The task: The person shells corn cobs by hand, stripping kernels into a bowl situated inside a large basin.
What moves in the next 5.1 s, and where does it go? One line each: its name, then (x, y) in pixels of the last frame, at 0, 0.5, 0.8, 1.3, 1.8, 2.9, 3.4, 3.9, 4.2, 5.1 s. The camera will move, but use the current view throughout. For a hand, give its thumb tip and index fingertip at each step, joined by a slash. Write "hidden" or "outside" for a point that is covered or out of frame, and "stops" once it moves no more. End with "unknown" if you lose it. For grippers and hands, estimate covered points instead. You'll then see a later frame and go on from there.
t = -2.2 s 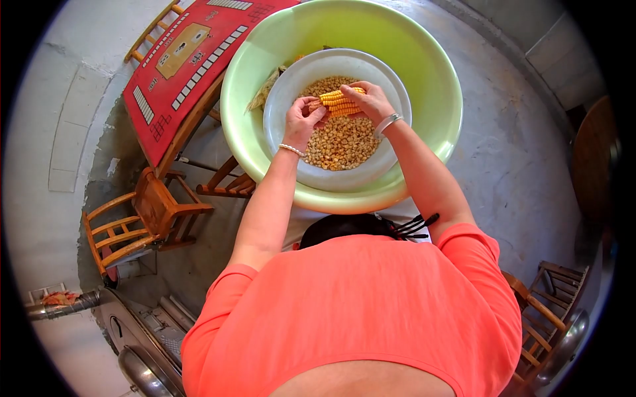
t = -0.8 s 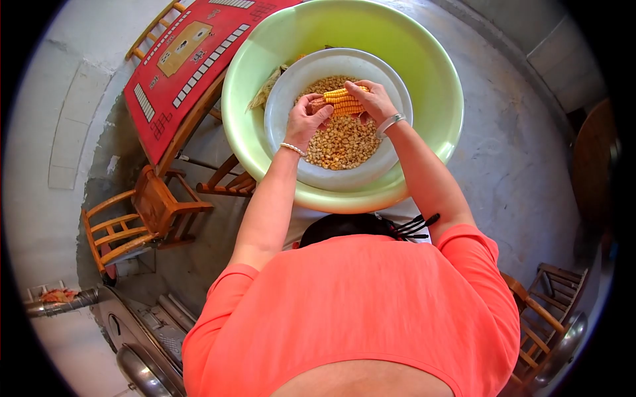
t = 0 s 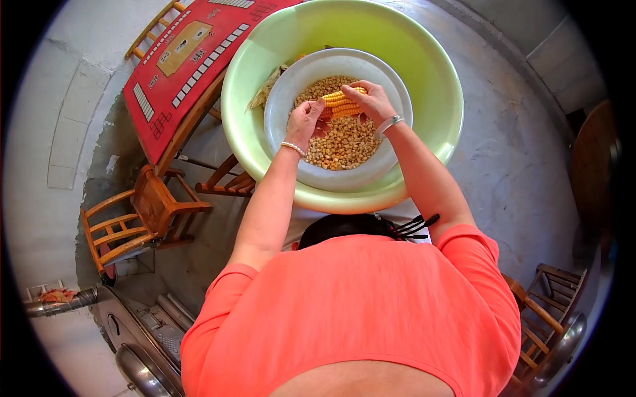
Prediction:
left hand: (322, 100)/(324, 108) (323, 101)/(322, 104) (322, 102)/(322, 103) (323, 104)/(320, 100) (330, 107)/(323, 100) (331, 113)/(323, 99) (333, 109)/(322, 105) (331, 110)/(323, 102) (331, 110)/(322, 101) (324, 100)/(320, 96)

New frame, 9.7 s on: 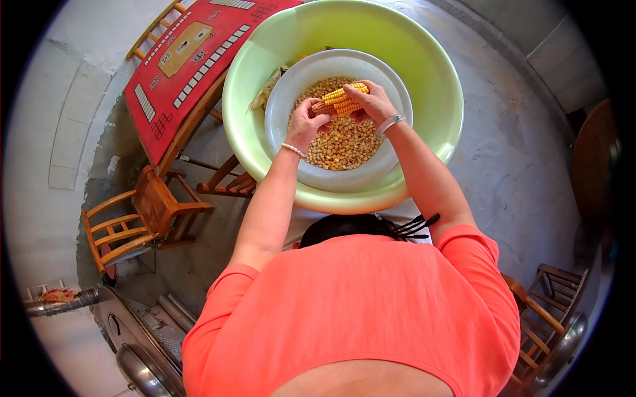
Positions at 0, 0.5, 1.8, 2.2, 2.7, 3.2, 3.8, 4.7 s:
partly shelled yellow corn cob: (340, 100) (340, 100) (342, 100) (341, 100) (341, 101) (341, 100) (347, 88) (358, 81)
left hand: (328, 110)/(323, 103) (329, 108)/(323, 101) (329, 111)/(323, 100) (333, 112)/(324, 103) (330, 108)/(322, 102) (329, 109)/(323, 102) (322, 111)/(319, 103) (285, 124)/(281, 127)
right hand: (345, 86)/(348, 89) (347, 83)/(349, 87) (347, 83)/(349, 86) (346, 84)/(348, 87) (345, 86)/(347, 88) (346, 85)/(348, 88) (349, 80)/(359, 74) (370, 64)/(369, 68)

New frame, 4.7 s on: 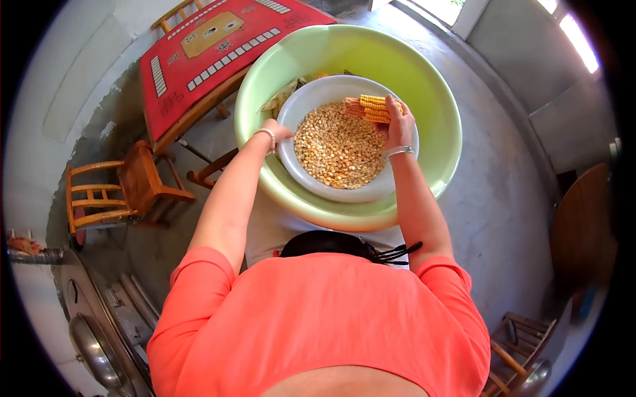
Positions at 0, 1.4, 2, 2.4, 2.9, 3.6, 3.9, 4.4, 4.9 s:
partly shelled yellow corn cob: (375, 108) (427, 107) (436, 118) (437, 131) (429, 130) (377, 118) (350, 127) (328, 120) (333, 116)
white bowl of corn kernels: (345, 139) (279, 62) (313, 101) (343, 110) (339, 125) (349, 148) stops
left hand: (293, 133)/(287, 135) (220, 105)/(213, 105) (250, 130)/(248, 123) (298, 131)/(293, 131) (287, 143)/(279, 133) (305, 176)/(290, 174) (324, 146)/(310, 132) (304, 122)/(309, 115) (311, 119)/(311, 112)
right hand: (390, 95)/(387, 99) (448, 116)/(438, 111) (458, 122)/(448, 120) (459, 132)/(449, 130) (452, 128)/(441, 126) (397, 105)/(384, 113) (369, 106)/(357, 117) (333, 133)/(338, 104) (343, 110)/(345, 94)

